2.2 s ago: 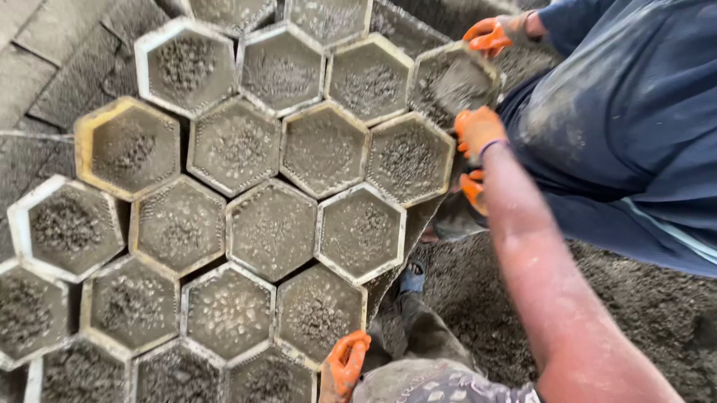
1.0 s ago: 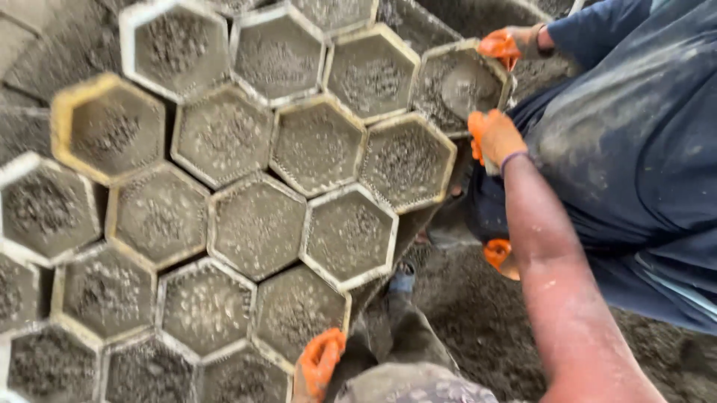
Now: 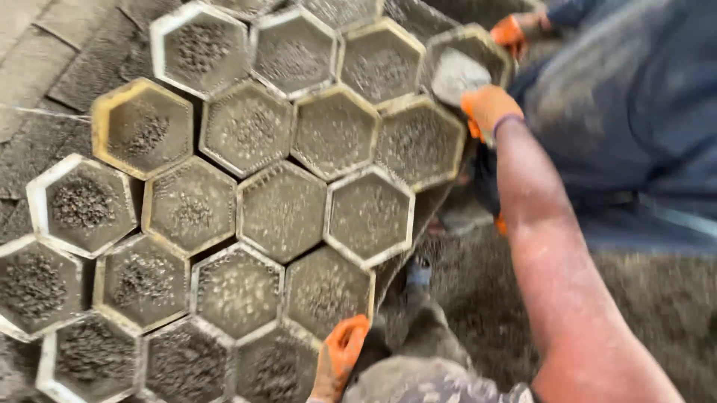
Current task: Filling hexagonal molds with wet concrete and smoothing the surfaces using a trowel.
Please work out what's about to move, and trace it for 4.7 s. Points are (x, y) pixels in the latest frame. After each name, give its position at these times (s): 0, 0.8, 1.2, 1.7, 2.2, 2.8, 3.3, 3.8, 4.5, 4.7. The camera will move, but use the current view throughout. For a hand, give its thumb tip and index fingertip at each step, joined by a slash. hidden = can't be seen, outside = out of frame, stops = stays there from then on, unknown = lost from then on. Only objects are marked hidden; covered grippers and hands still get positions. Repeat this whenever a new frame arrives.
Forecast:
metal trowel: (459, 78) (482, 313) (545, 363) (519, 387) outside outside outside (559, 399) (495, 349) (473, 337)
left hand: (358, 332)/(361, 324) (411, 168)/(401, 133) (392, 152)/(370, 129) (433, 361)/(417, 353) outside/(405, 402) outside outside outside (379, 392)/(373, 381) outside/(371, 395)
right hand: (466, 111)/(473, 129) (481, 348)/(480, 353) (531, 388)/(526, 395) outside outside outside unknown

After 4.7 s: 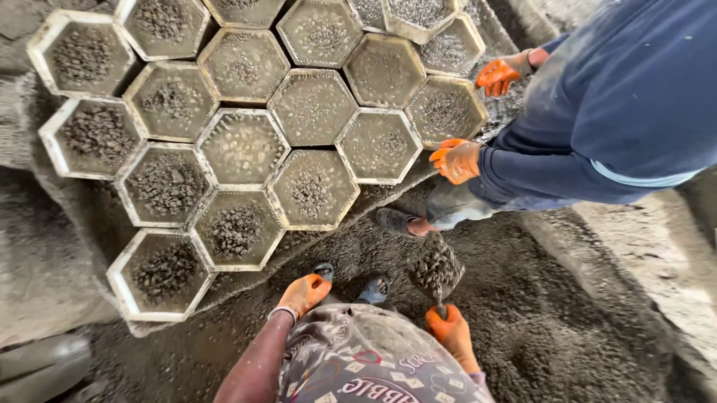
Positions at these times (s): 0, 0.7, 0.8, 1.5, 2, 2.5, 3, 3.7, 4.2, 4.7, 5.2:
metal trowel: (437, 270) (412, 254) (409, 245) (278, 73) (330, 200) (358, 234) (420, 285) (432, 312) (431, 318) (440, 273) (406, 187)
left hand: (329, 285)/(324, 284) (334, 251)/(334, 244) (330, 245)/(332, 240) (296, 246)/(301, 245) (312, 233)/(317, 231) (317, 256)/(319, 253) (337, 289)/(338, 284) (373, 329)/(362, 323) (372, 333)/(369, 330) (373, 307)/(362, 308) (319, 238)/(318, 240)
right hand: (430, 309)/(433, 312) (424, 300)/(428, 298) (419, 294)/(422, 294) (310, 101)/(308, 104) (343, 234)/(350, 233) (369, 283)/(372, 278) (414, 332)/(415, 333) (422, 343)/(426, 345) (422, 349)/(423, 349) (430, 312)/(433, 314) (392, 233)/(395, 229)

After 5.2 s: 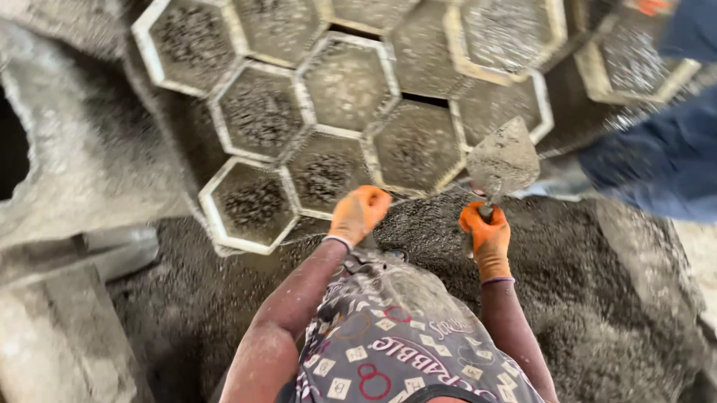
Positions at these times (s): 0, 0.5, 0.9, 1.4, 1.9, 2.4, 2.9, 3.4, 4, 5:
metal trowel: (503, 163) (398, 155) (284, 163) (335, 156) (445, 216) (344, 120) (290, 116) (284, 123) (284, 118) (486, 152)
left hand: (388, 200)/(383, 199) (325, 234)/(323, 233) (285, 249)/(283, 248) (260, 235)/(251, 229) (316, 126)/(297, 103) (282, 150)/(276, 132) (244, 211)/(233, 197) (249, 209)/(231, 194) (251, 210)/(234, 195) (367, 189)/(361, 163)
right hand: (467, 211)/(470, 207) (402, 208)/(406, 204) (310, 202)/(323, 201) (351, 196)/(360, 199) (428, 254)/(429, 259) (351, 169)/(360, 174) (298, 154)/(313, 163) (314, 166)/(321, 163) (301, 159)/(317, 166) (466, 190)/(473, 199)

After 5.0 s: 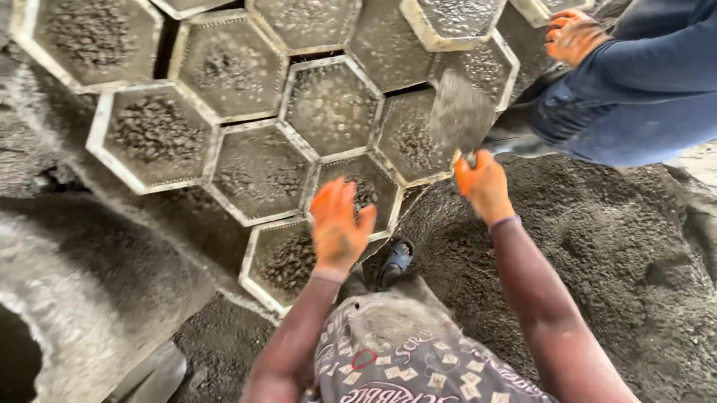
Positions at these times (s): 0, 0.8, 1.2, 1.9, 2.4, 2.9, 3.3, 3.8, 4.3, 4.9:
metal trowel: (459, 115) (439, 104) (411, 126) (345, 160) (452, 133) (415, 138) (427, 110) (421, 104) (330, 170) (331, 162)
left hand: (366, 206)/(349, 185) (426, 133)/(405, 107) (406, 144)/(395, 121) (237, 283)/(217, 277) (325, 222)/(306, 204) (342, 206)/(329, 187) (344, 205)/(332, 186) (344, 215)/(334, 196) (331, 226)/(319, 212) (319, 227)/(308, 215)
right hand: (456, 160)/(465, 164) (434, 158)/(440, 157) (409, 186)/(414, 184) (359, 218)/(371, 213) (439, 183)/(448, 181) (463, 175)/(457, 155) (432, 158)/(436, 157) (428, 146)/(433, 153) (361, 192)/(372, 188) (364, 196)/(380, 191)

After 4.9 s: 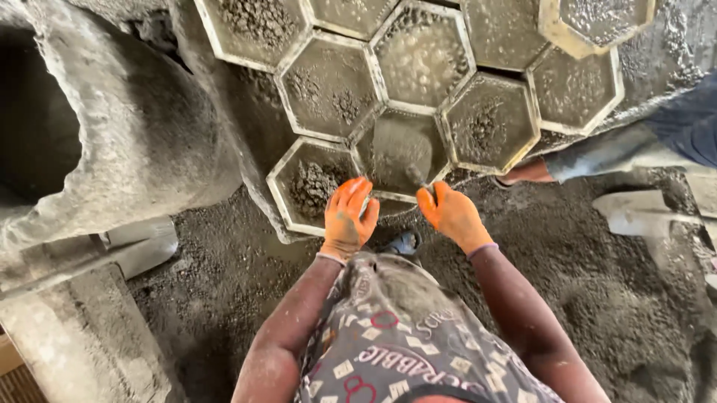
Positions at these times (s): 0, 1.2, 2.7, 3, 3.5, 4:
metal trowel: (403, 149) outside (265, 36) (388, 125) (485, 305) (487, 355)
left hand: (374, 202)/(369, 186) (253, 100)/(232, 94) (222, 58)/(224, 66) (221, 51)/(224, 63) (262, 86)/(249, 79) (452, 312)/(450, 299)
right hand: (420, 193)/(435, 196) (318, 25)/(324, 8) (291, 67)/(313, 80) (410, 162)/(421, 177) (458, 325)/(460, 329) (465, 366)/(459, 372)

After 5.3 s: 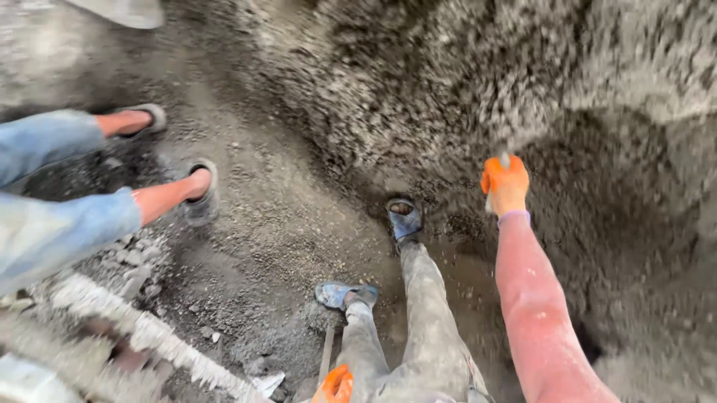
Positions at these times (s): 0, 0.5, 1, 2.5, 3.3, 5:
metal trowel: (504, 143) (435, 160) (361, 178) (22, 299) outside outside
left hand: (348, 380)/(343, 366) (223, 353)/(221, 352) outside outside outside outside

